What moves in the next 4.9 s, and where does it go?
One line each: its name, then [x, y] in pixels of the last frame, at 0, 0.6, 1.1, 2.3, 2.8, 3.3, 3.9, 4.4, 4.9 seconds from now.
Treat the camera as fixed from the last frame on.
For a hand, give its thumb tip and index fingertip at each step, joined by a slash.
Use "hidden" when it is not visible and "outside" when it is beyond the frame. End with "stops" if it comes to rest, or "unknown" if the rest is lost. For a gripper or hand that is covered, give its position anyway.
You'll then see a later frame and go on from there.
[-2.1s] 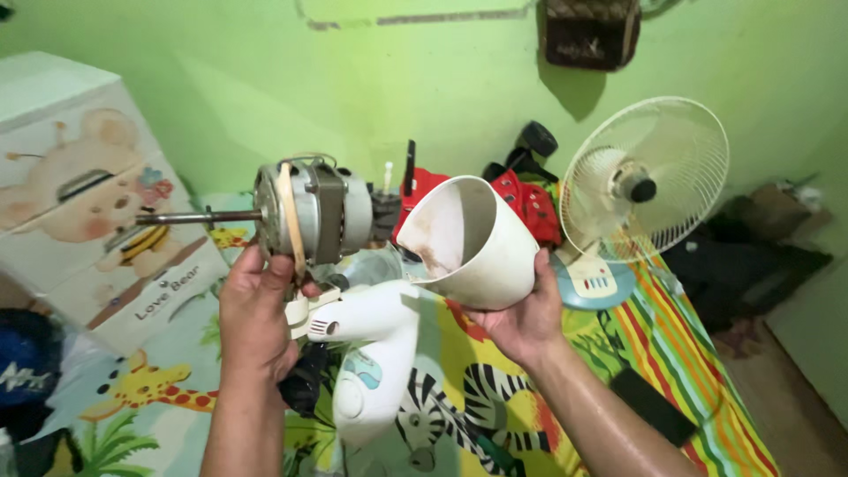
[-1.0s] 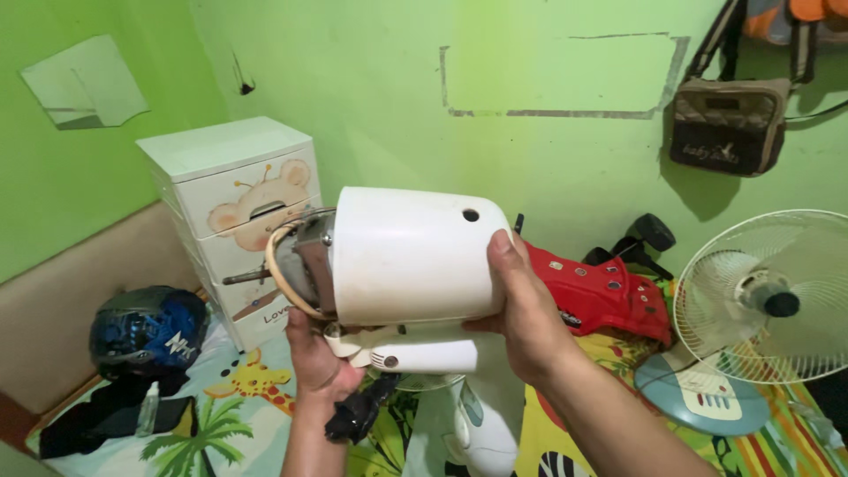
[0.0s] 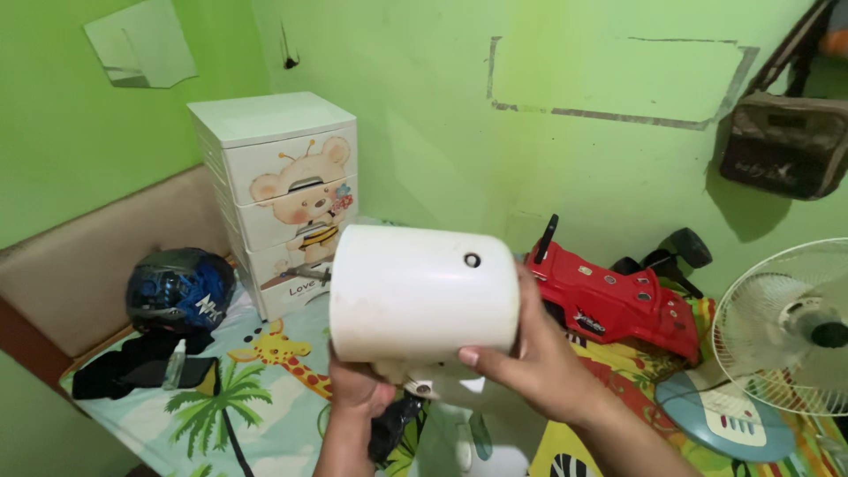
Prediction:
fan motor with white neck: [417, 380] [403, 403] [412, 429] [445, 399] [443, 397] [446, 398] [455, 426] [455, 442] [446, 420]
white vented motor cover: [424, 297] [391, 310] [366, 335] [421, 311] [422, 310] [422, 310] [423, 317] [420, 319] [429, 318]
left hand: [349, 321]/[375, 293] [302, 360]/[345, 313] [345, 363]/[376, 335] [357, 347]/[394, 317] [357, 339]/[397, 313] [356, 337]/[388, 305] [352, 347]/[407, 316] stops
right hand: [467, 351]/[502, 254] [419, 385]/[480, 268] [434, 368]/[425, 303] [483, 311]/[465, 291] [480, 306]/[466, 279] [490, 302]/[484, 254] [411, 407]/[467, 263] [410, 420]/[466, 274] [434, 407]/[487, 261]

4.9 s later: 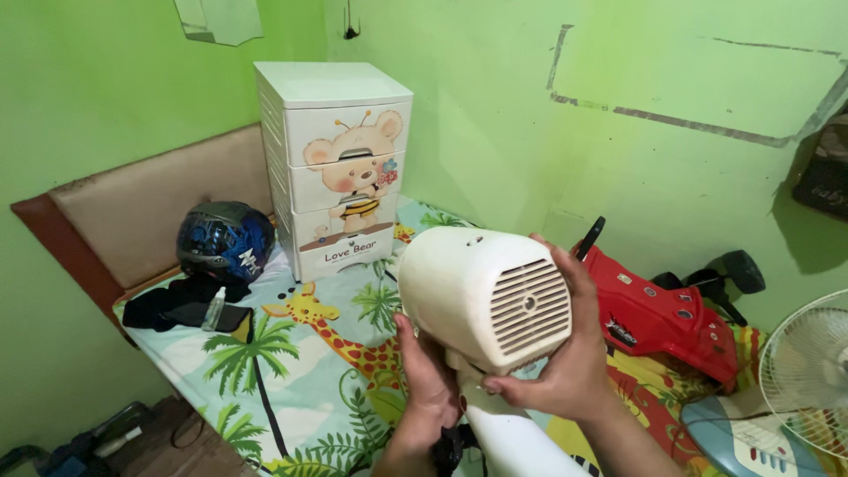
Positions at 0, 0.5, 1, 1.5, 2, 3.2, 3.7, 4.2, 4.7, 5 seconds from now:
fan motor with white neck: [482, 400] [485, 396] [492, 424] [499, 432] [500, 442] [496, 432] [486, 415] [489, 427] [481, 422] [478, 431]
white vented motor cover: [484, 297] [491, 292] [485, 300] [479, 301] [475, 300] [484, 298] [488, 300] [489, 308] [466, 319] [465, 332]
left hand: [393, 316]/[449, 293] [401, 316]/[450, 294] [403, 320]/[449, 297] [399, 316]/[455, 292] [397, 315]/[459, 289] [405, 321]/[451, 294] [413, 322]/[443, 296] [405, 329]/[446, 303] [394, 339]/[432, 310] [409, 353]/[425, 328]
right hand: [488, 383]/[560, 245] [501, 375]/[573, 242] [486, 386]/[564, 255] [467, 396]/[557, 261] [453, 391]/[550, 265] [483, 389]/[574, 262] [498, 373]/[593, 260] [498, 390]/[595, 269] [605, 351]/[614, 308] outside

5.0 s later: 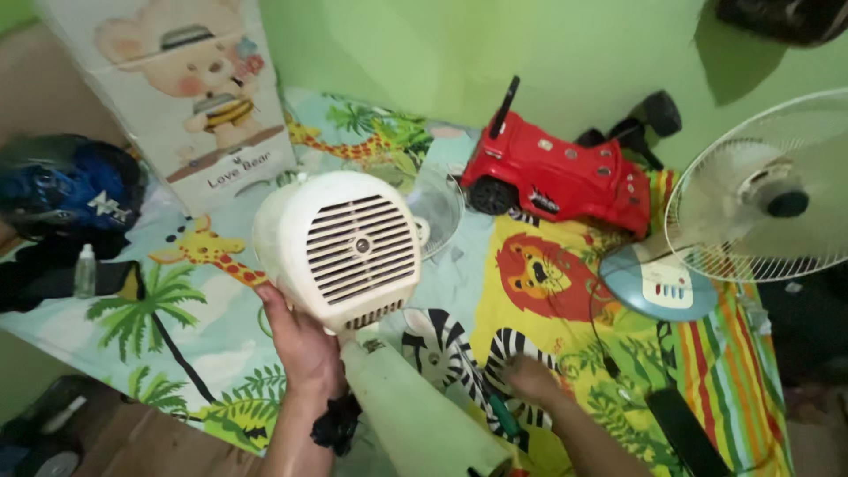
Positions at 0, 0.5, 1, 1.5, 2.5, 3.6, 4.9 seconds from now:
fan motor with white neck: [368, 355] [434, 395] [442, 411] [413, 380] [331, 344] [339, 344] [338, 349]
white vented motor cover: [339, 249] [407, 297] [412, 303] [387, 271] [287, 231] [298, 230] [303, 233]
green-handled screwdriver: [498, 408] [481, 378] [502, 327] [621, 329] [464, 249] [484, 233] [484, 235]
left hand: [260, 293]/[291, 254] [364, 332]/[385, 306] [374, 346]/[388, 317] [311, 325]/[362, 279] [194, 304]/[270, 242] [201, 301]/[272, 244] [197, 311]/[274, 256]
right hand: [497, 371]/[510, 363] [495, 432]/[481, 404] [502, 359]/[508, 333] [653, 358]/[644, 290] [562, 278]/[520, 211] [576, 261]/[548, 206] [592, 267]/[536, 219]

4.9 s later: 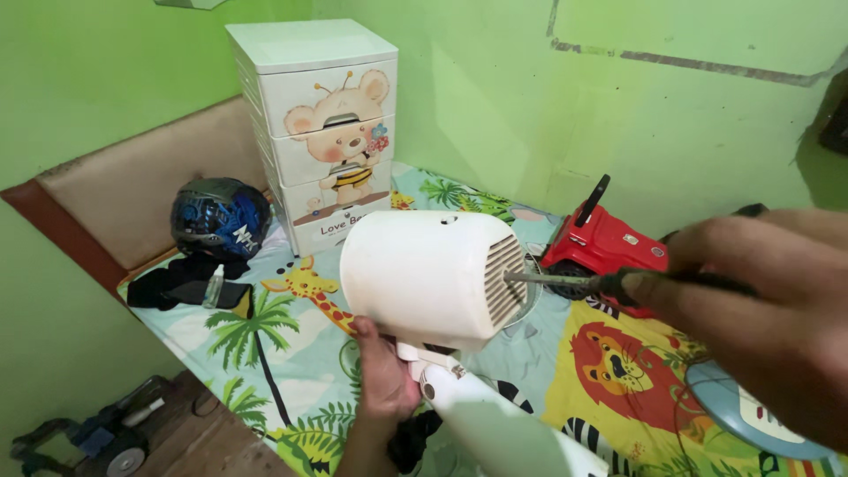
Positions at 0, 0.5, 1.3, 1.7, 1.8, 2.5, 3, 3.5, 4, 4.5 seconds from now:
white vented motor cover: [431, 278] [432, 280] [420, 279] [416, 281] [413, 281] [417, 279] [430, 285] [439, 287] [437, 285] [428, 280]
green-handled screwdriver: [623, 285] [637, 290] [603, 279] [593, 286] [590, 280] [593, 296] [667, 285] [682, 293] [688, 300] [666, 298]
left hand: [352, 323]/[401, 293] [359, 322]/[401, 295] [351, 325]/[395, 293] [347, 325]/[382, 297] [348, 326]/[387, 296] [355, 317]/[387, 295] [374, 321]/[388, 295] [387, 322]/[389, 292] [385, 323]/[389, 285] [382, 317]/[385, 287]
right hand: [692, 322]/[652, 283] [703, 328]/[680, 267] [667, 324]/[673, 264] [641, 315]/[681, 283] [664, 280]/[669, 266] [659, 330]/[645, 297] [648, 312]/[612, 277] [623, 307]/[602, 284] [619, 299]/[620, 285] [583, 289]/[583, 275]

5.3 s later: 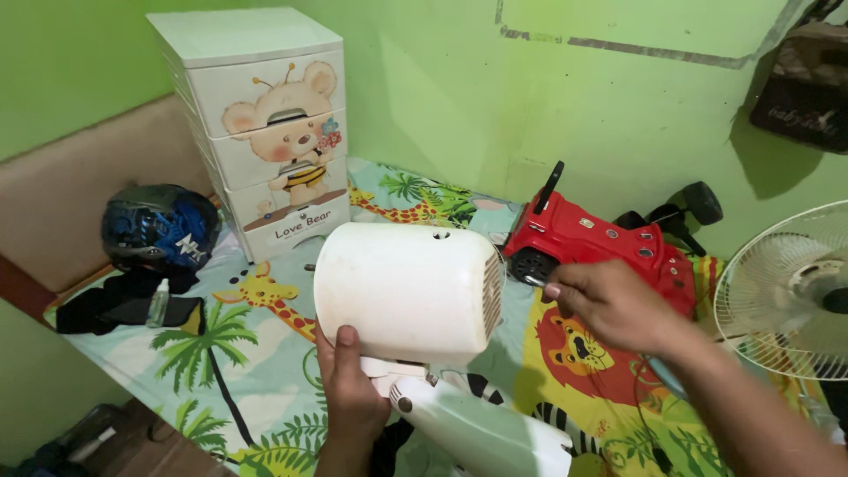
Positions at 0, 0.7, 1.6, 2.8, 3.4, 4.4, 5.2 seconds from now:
fan motor with white neck: [419, 392] [421, 371] [490, 391] [486, 418] [487, 428] [477, 408] [386, 351]
white vented motor cover: [408, 291] [421, 281] [501, 381] [490, 396] [499, 396] [487, 386] [391, 333]
green-handled screwdriver: [616, 331] hidden hidden hidden hidden hidden [489, 389]
left hand: [349, 327]/[346, 292] [394, 314]/[366, 290] [502, 424]/[481, 381] [462, 395]/[469, 401] [444, 385]/[481, 404] [484, 415]/[464, 368] [402, 355]/[363, 346]
right hand: [555, 292]/[555, 296] [513, 318]/[498, 286] [533, 376]/[505, 361] [532, 387]/[490, 394] [501, 435]/[498, 419] [515, 396]/[516, 393] [464, 318]/[462, 302]

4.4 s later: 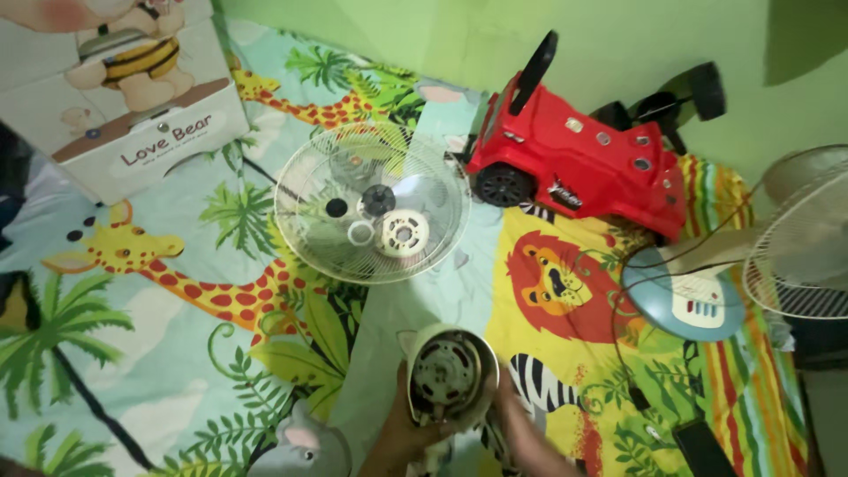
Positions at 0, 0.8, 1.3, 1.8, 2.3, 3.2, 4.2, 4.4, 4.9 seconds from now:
fan motor with white neck: [440, 404] [309, 340] [340, 350] [381, 415] [380, 417] [390, 402] [383, 407] [387, 410] [384, 422]
white vented motor cover: [452, 372] [314, 313] [338, 323] [358, 348] [351, 350] [366, 342] [366, 346] [380, 330] [383, 348]
round white motor front plate: [401, 235] [401, 235] [423, 251] [373, 366] [357, 359] [371, 339] [378, 348] [380, 347] [372, 359]
left hand: [452, 429]/[422, 353] [332, 351]/[275, 333] [354, 365]/[297, 340] [370, 388]/[327, 361] [372, 391]/[335, 359] [373, 377]/[370, 355] [347, 376]/[370, 358] [355, 377]/[370, 366] [359, 387]/[376, 384]
right hand: [487, 382]/[486, 367] [417, 268]/[414, 244] [443, 233]/[436, 222] [355, 339]/[349, 325] [346, 317]/[336, 312] [361, 299]/[353, 297] [361, 311]/[357, 305] [387, 279]/[376, 295] [406, 303]/[384, 317]

